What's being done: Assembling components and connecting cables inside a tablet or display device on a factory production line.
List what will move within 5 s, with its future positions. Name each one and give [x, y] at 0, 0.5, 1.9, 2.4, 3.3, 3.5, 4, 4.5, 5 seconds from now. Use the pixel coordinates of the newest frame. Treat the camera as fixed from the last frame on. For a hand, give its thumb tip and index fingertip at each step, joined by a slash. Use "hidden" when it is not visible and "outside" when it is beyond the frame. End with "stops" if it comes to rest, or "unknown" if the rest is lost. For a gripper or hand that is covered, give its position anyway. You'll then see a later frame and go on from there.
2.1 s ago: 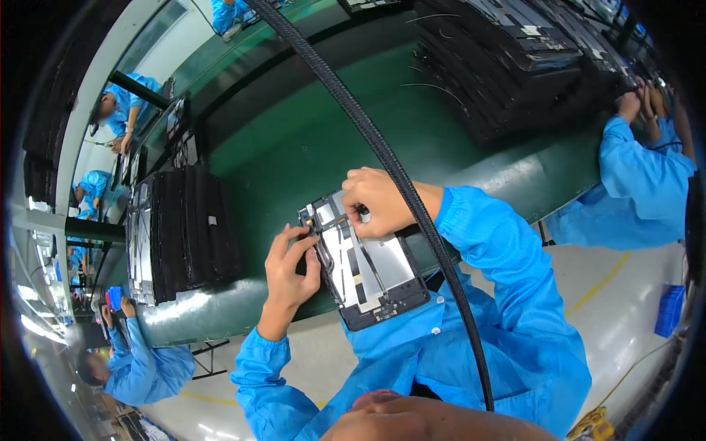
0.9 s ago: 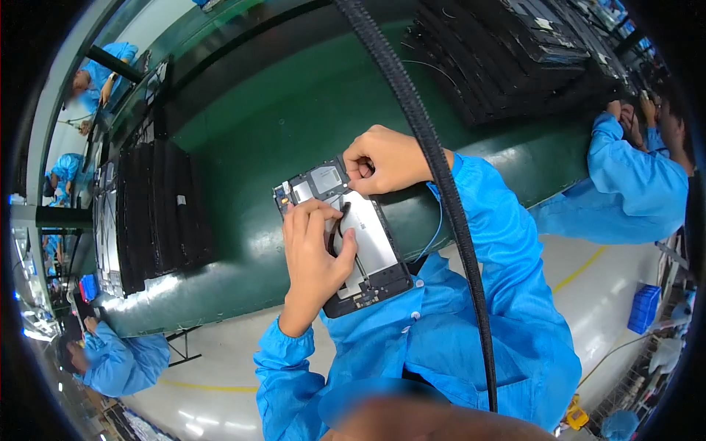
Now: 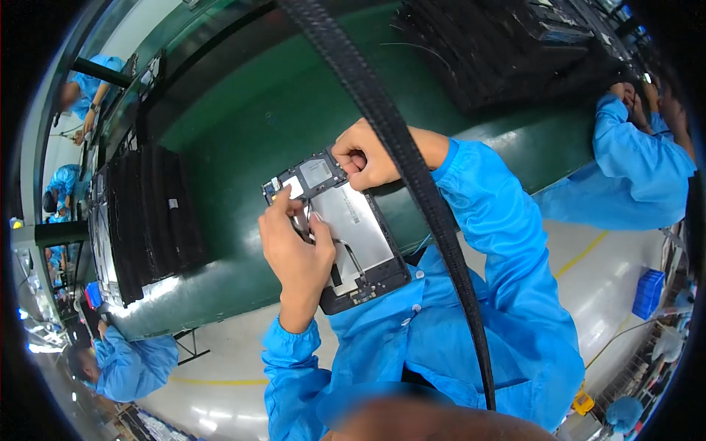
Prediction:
left hand: [311, 221]/[292, 188] [323, 217]/[336, 184] [328, 219]/[339, 187] [328, 222]/[337, 187] [328, 214]/[339, 187] [329, 215]/[339, 188] [332, 220]/[341, 190] [329, 211]/[339, 186] [268, 248]/[269, 236]
right hand: [358, 182]/[367, 169] [356, 185]/[364, 172] [345, 177]/[348, 168] [329, 174]/[331, 163] [349, 183]/[321, 150] [350, 182]/[326, 154] [353, 181]/[327, 156] [349, 180]/[326, 155] [332, 166]/[309, 142]

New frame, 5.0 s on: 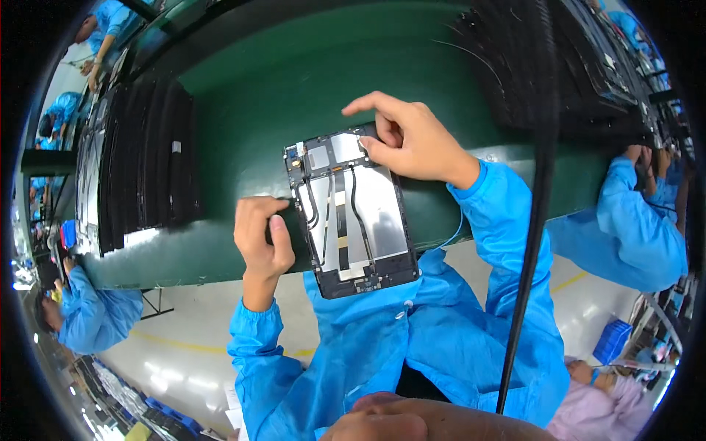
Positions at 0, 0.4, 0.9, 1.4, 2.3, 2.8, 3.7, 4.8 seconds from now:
left hand: [274, 216]/[279, 203] [299, 255]/[307, 239] [299, 258]/[305, 244] [301, 259]/[306, 244] [302, 262]/[308, 249] [310, 272]/[314, 255] [309, 255]/[313, 239] [307, 247]/[306, 234]
right hand: [366, 146]/[349, 115] [325, 217]/[318, 210] [328, 219]/[319, 223] [320, 222]/[319, 222] [332, 223]/[318, 221] [338, 232]/[319, 232] [316, 206]/[310, 199] [315, 206]/[307, 202]

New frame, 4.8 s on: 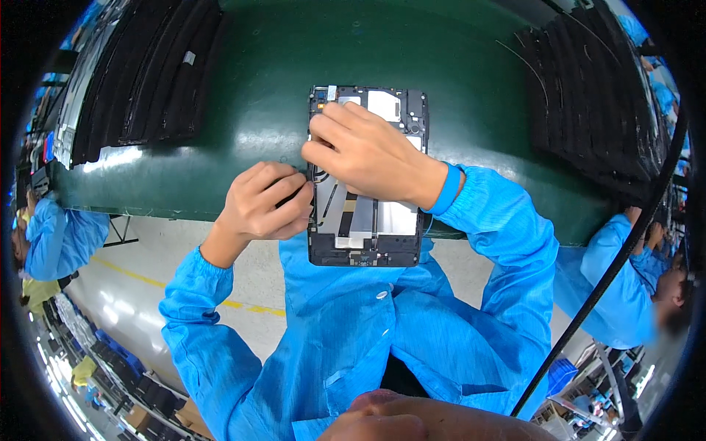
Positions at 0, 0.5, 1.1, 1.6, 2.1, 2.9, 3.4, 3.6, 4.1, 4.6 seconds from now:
left hand: [303, 203]/[307, 189] [301, 202]/[307, 185] [299, 199]/[308, 183] [299, 198]/[306, 183] [298, 194]/[306, 182] [301, 189]/[308, 170] [303, 182]/[309, 169] [304, 181]/[311, 167] [301, 167]/[310, 154] [305, 150]/[311, 136]
right hand: [326, 160]/[320, 153] [326, 161]/[321, 152] [329, 160]/[321, 151] [328, 161]/[321, 151] [324, 161]/[322, 152] [335, 137]/[320, 131] [337, 138]/[321, 131] [335, 137]/[318, 128] [335, 133]/[315, 123] [337, 128]/[313, 113]

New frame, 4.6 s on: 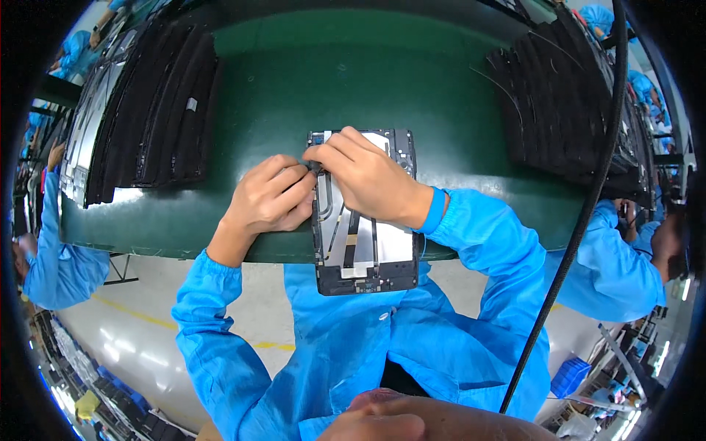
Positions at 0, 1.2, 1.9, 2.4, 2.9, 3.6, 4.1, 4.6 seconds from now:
open tablet assembly: [364, 212] [371, 214] [339, 198] [321, 35] [273, 2] stops
stack of tablet assemblies: [557, 108] [557, 108] [557, 108] [557, 108] [557, 108] [523, 90] [376, 62] [343, 65]
open tablet assembly: [601, 94] [601, 94] [601, 94] [601, 94] [601, 94] [568, 73] [384, 29] [342, 37]
left hand: [306, 190]/[311, 177] [313, 191]/[318, 174] [341, 279]/[335, 236] [346, 72]/[337, 56] [460, 14]/[455, 15] [441, 29]/[433, 51] [259, 54]/[287, 50] [280, 170]/[270, 141]
right hand: [334, 169]/[312, 156] [322, 160]/[314, 153] [382, 103]/[376, 101] [442, 145]/[443, 121] [542, 169]/[546, 165] [536, 166]/[537, 159] [429, 158]/[438, 141] [429, 92]/[398, 86]

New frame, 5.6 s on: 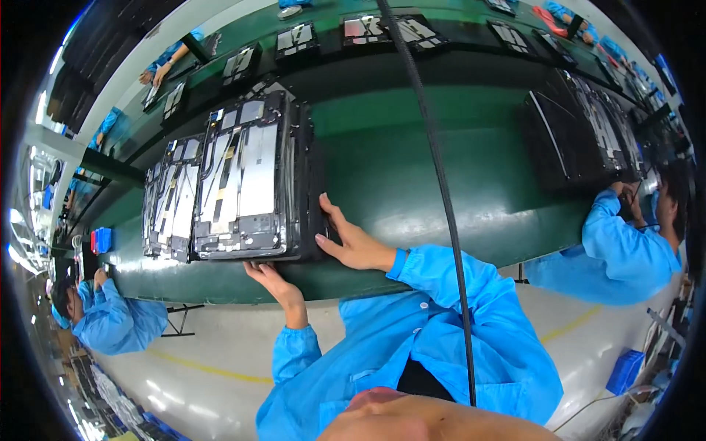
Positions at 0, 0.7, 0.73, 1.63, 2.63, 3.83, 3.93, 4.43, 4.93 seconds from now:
stack of tablet assemblies: [260, 180] [255, 193] stops
open tablet assembly: [243, 176] [243, 174] [243, 174] [309, 189] [414, 241] stops
left hand: [259, 265]/[243, 254] [239, 273]/[201, 267] [241, 266]/[200, 260] [330, 298]/[258, 295] [369, 217]/[372, 183] [377, 225]/[382, 186] stops
right hand: [318, 239]/[323, 196] [303, 115]/[301, 91] [293, 109]/[292, 84] [349, 83]/[346, 60] [414, 180]/[411, 178] stops

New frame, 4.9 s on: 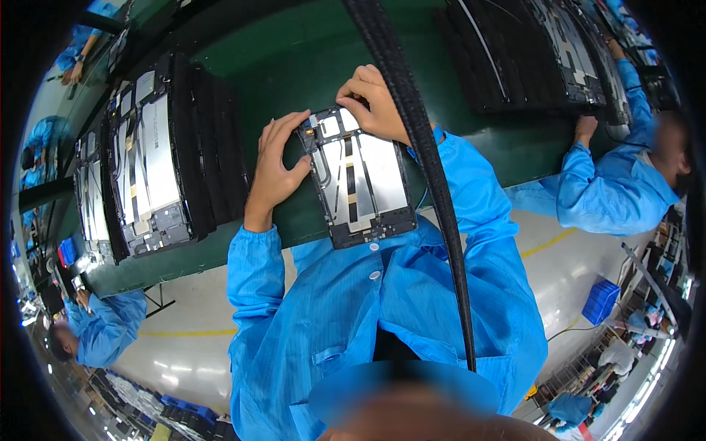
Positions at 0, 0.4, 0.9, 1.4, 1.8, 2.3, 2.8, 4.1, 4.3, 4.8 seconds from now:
left hand: [305, 160]/[308, 115] [303, 157]/[308, 116] [302, 155]/[305, 113] [302, 155]/[304, 114] [308, 157]/[302, 132] [311, 158]/[304, 146] [308, 160]/[307, 155] [313, 162]/[311, 148] [312, 161]/[313, 146] [312, 164]/[320, 142]
right hand: [343, 103]/[344, 100] [347, 108]/[346, 105] [349, 108]/[348, 105] [352, 111]/[351, 108] [358, 120]/[357, 118] [358, 116]/[357, 112] [348, 112]/[352, 107] [361, 126]/[363, 122] [355, 120]/[358, 115] [359, 129]/[361, 124]

